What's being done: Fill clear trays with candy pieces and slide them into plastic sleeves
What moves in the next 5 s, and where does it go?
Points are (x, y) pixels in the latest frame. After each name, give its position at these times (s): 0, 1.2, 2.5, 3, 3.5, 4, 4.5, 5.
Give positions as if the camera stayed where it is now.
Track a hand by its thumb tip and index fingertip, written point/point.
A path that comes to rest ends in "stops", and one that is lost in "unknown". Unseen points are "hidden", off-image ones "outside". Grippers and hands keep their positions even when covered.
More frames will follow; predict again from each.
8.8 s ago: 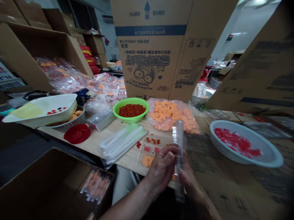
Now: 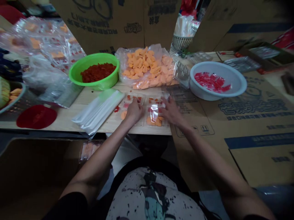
clear tray filled with candy: (155, 112) (168, 116) (173, 111) stops
clear plastic lid: (155, 111) (168, 115) (173, 110) stops
stack of plastic sleeves: (99, 110) (99, 110) (102, 113) (89, 114) (81, 114) (84, 114) stops
small red candy pieces: (117, 109) (117, 109) (118, 111) hidden hidden hidden (126, 100) (126, 100)
right hand: (163, 105)/(163, 95) (160, 102)/(163, 97) (122, 116)/(121, 110) (122, 104)/(121, 103) unknown

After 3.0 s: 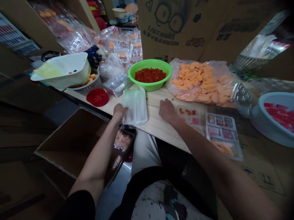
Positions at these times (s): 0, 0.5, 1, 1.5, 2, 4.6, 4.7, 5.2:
clear tray filled with candy: (223, 136) (223, 136) (223, 136) (223, 136) (223, 136) (187, 148) (183, 144) (185, 134)
clear plastic lid: (223, 135) (223, 135) (223, 135) (223, 135) (223, 135) (187, 148) (183, 143) (185, 133)
clear plastic sleeve: hidden hidden hidden (136, 111) (138, 108) (162, 102) stops
left hand: (127, 110)/(124, 108) (143, 125)/(143, 116) (133, 123)/(137, 120) (142, 119)/(139, 120) (144, 121)/(144, 121) (167, 108)/(175, 101) (167, 114)/(176, 104) (158, 110)/(175, 102)

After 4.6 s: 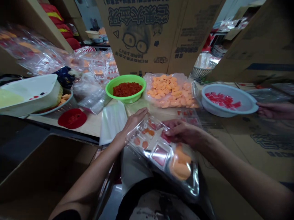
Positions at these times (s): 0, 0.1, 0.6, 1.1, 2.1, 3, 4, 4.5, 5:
clear tray filled with candy: (163, 154) (161, 150) (164, 139) (160, 136) (130, 134) (132, 126) (137, 122) (149, 116) (222, 128)
clear plastic lid: (163, 153) (161, 150) (164, 139) (160, 135) (130, 133) (132, 126) (137, 122) (149, 116) (222, 127)
clear plastic sleeve: (139, 114) (139, 114) (139, 115) (143, 116) (128, 131) (131, 126) (137, 124) (149, 122) (225, 133)
left hand: (145, 119)/(151, 112) (145, 125)/(151, 114) (136, 123)/(148, 114) (135, 128)/(151, 116) (132, 156)/(132, 135) (132, 143)/(129, 134) (129, 140)/(136, 133) (137, 128)/(144, 122) (224, 137)/(229, 133)
right hand: (169, 136)/(165, 133) (165, 136)/(161, 134) (167, 130)/(163, 126) (164, 127)/(165, 124) (137, 132)/(138, 127) (130, 141)/(127, 136) (179, 124)/(179, 115) (176, 124)/(171, 115) (183, 127)/(184, 120)

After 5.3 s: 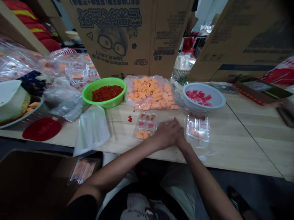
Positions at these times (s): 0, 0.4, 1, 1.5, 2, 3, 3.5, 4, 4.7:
clear tray filled with candy: (145, 126) (145, 129) (158, 129) (161, 131) (164, 134) (158, 139) (181, 129) (184, 136) (163, 148)
clear plastic lid: (145, 125) (145, 128) (158, 129) (161, 130) (164, 134) (158, 139) (181, 128) (184, 136) (163, 147)
clear plastic sleeve: hidden hidden hidden (93, 130) (93, 133) (117, 133) (149, 134) (160, 131) (149, 129)
left hand: (176, 136)/(179, 128) (147, 149)/(149, 132) (164, 148)/(158, 134) (96, 145)/(99, 140) (98, 147)/(103, 142) (112, 138)/(116, 135) (153, 151)/(157, 134) (153, 146)/(167, 139) (147, 155)/(150, 145)
right hand: (165, 130)/(168, 122) (169, 129)/(170, 120) (161, 130)/(162, 128) (164, 132)/(164, 130) (165, 134)/(165, 131) (159, 138)/(159, 134) (183, 134)/(184, 131) (189, 140)/(188, 133) (170, 148)/(167, 142)

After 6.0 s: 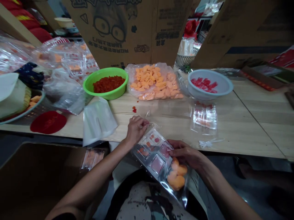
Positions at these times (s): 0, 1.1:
clear plastic sleeve: (148, 117) (143, 114)
left hand: (148, 123)/(148, 124) (145, 133)/(150, 122)
right hand: (169, 155)/(162, 150) (169, 148)/(164, 146)

